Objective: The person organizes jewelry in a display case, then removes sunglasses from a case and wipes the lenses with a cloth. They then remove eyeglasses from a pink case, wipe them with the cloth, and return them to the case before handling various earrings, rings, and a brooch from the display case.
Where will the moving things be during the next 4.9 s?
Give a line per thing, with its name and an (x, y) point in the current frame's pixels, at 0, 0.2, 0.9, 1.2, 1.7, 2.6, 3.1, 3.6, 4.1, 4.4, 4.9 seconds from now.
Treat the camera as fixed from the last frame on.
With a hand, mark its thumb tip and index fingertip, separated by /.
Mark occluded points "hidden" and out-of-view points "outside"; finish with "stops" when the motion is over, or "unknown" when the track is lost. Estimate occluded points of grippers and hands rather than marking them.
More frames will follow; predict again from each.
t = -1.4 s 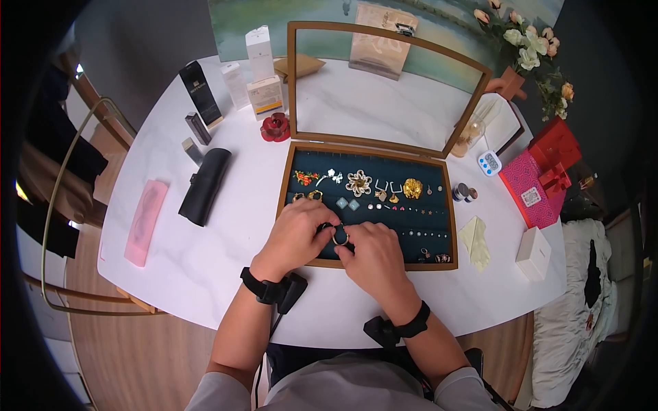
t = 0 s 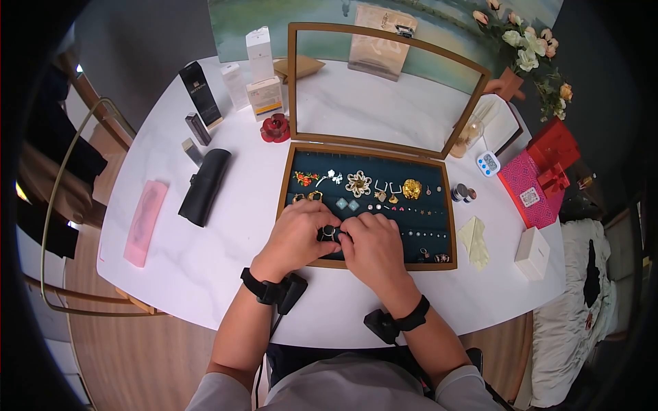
large hoop earring: hidden hidden hidden hidden (380, 251) (365, 237) (359, 234) stops
left hand: (334, 245)/(336, 224) (334, 247)/(337, 226) (327, 238)/(333, 223) (325, 235)/(332, 221) (332, 236)/(334, 219) (348, 246)/(354, 226) (348, 238)/(350, 227) (348, 232)/(352, 224) stops
right hand: (344, 236)/(349, 232) (347, 237)/(351, 234) (341, 246)/(349, 246) (342, 247)/(348, 245) (387, 238)/(389, 235) (376, 237)/(381, 241) (368, 235)/(374, 239) unknown

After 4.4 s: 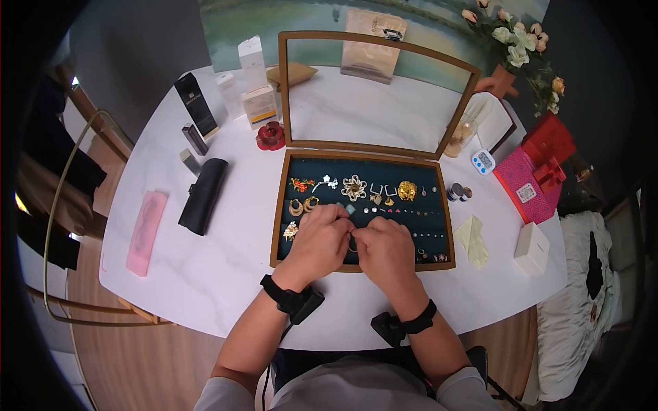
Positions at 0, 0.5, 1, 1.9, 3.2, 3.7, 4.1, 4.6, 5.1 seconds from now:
left hand: (344, 237)/(350, 229) (346, 237)/(349, 228) (346, 241)/(349, 229) (332, 249)/(333, 227) (324, 240)/(328, 224) (336, 247)/(335, 224) (337, 248)/(335, 226) (323, 244)/(325, 221) (324, 237)/(327, 224)
right hand: (361, 240)/(359, 239) (360, 239)/(361, 237) (361, 252)/(364, 251) (361, 254)/(363, 251) (342, 254)/(345, 251) (361, 254)/(362, 250) (363, 252)/(365, 249) (362, 253)/(365, 248) (344, 251)/(350, 250)

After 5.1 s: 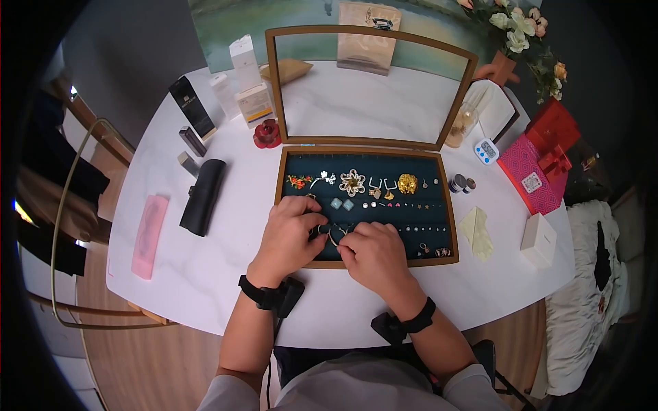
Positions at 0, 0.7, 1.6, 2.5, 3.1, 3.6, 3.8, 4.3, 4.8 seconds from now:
left hand: (322, 236)/(323, 222) (319, 235)/(318, 221) (321, 239)/(320, 229) (320, 243)/(316, 240) (315, 219)/(311, 216) (279, 191)/(280, 192) stops
right hand: (343, 249)/(348, 248) (339, 252)/(344, 253) (339, 254)/(345, 254) (343, 253)/(345, 251) (443, 236)/(445, 231) (440, 250)/(443, 244) (434, 251)/(437, 247) (431, 249)/(432, 248) (426, 246)/(430, 245)

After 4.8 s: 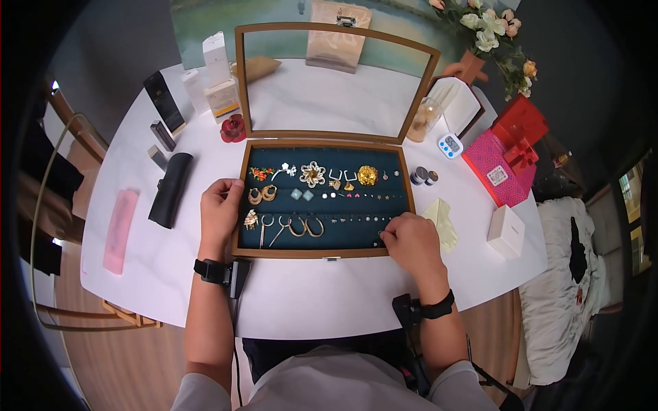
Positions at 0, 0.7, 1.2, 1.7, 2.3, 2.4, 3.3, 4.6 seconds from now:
small drop earring: hidden hidden hidden hidden (359, 248) (358, 249) (320, 242) (322, 236)
left hand: (240, 180)/(242, 185) (242, 183)/(242, 186) (243, 185)/(243, 187) (242, 184)/(243, 187) (248, 185)/(244, 184) (251, 185)/(248, 184) (313, 251)/(315, 232) (314, 241)/(318, 236)
right hand: (386, 234)/(391, 233) (379, 239)/(380, 241) (355, 247)/(370, 242) (360, 242)/(366, 240) (363, 251)/(365, 249) (363, 252)/(365, 249) (325, 245)/(328, 240) (322, 243)/(324, 231)

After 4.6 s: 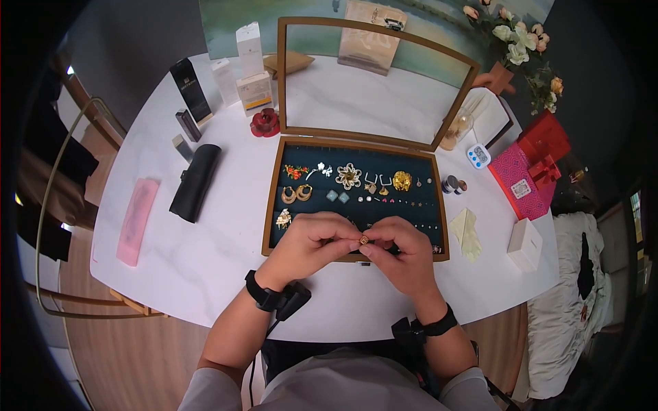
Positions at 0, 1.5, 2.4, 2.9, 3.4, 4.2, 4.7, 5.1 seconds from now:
small drop earring: (364, 240) (355, 246) (367, 247) (439, 186) (427, 177) hidden hidden hidden
left hand: (355, 245)/(359, 240) (351, 243)/(359, 233) (358, 246)/(361, 240) (266, 174)/(266, 173) (249, 169)/(252, 172) stops
right hand: (364, 248)/(367, 236) (359, 251)/(364, 241) (371, 250)/(372, 245) (447, 188)/(447, 182) (434, 176)/(431, 172) (432, 176)/(426, 175) (426, 177)/(424, 175) (428, 179)/(425, 178)

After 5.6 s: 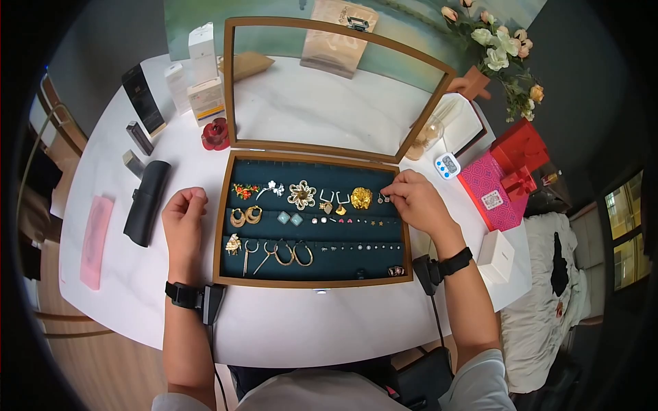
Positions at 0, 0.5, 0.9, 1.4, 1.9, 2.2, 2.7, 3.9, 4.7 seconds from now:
wide rose-gold ring: (397, 271) (397, 271) (397, 271) (397, 271) (397, 271) (397, 271) (397, 271) (397, 271) (402, 257)
left hand: (200, 191)/(205, 194) (201, 191)/(205, 194) (202, 191)/(206, 195) (202, 191)/(206, 195) (201, 191)/(206, 195) (202, 191)/(206, 194) (218, 202)/(221, 202) (220, 205)/(224, 200) (223, 207)/(222, 200)
right hand: (396, 198)/(387, 193) (391, 201)/(387, 194) (395, 198)/(391, 188) (396, 202)/(389, 193) (400, 199)/(395, 191) (395, 200)/(390, 191) (412, 234)/(412, 225) (408, 262)/(404, 257) (397, 260)/(403, 251)

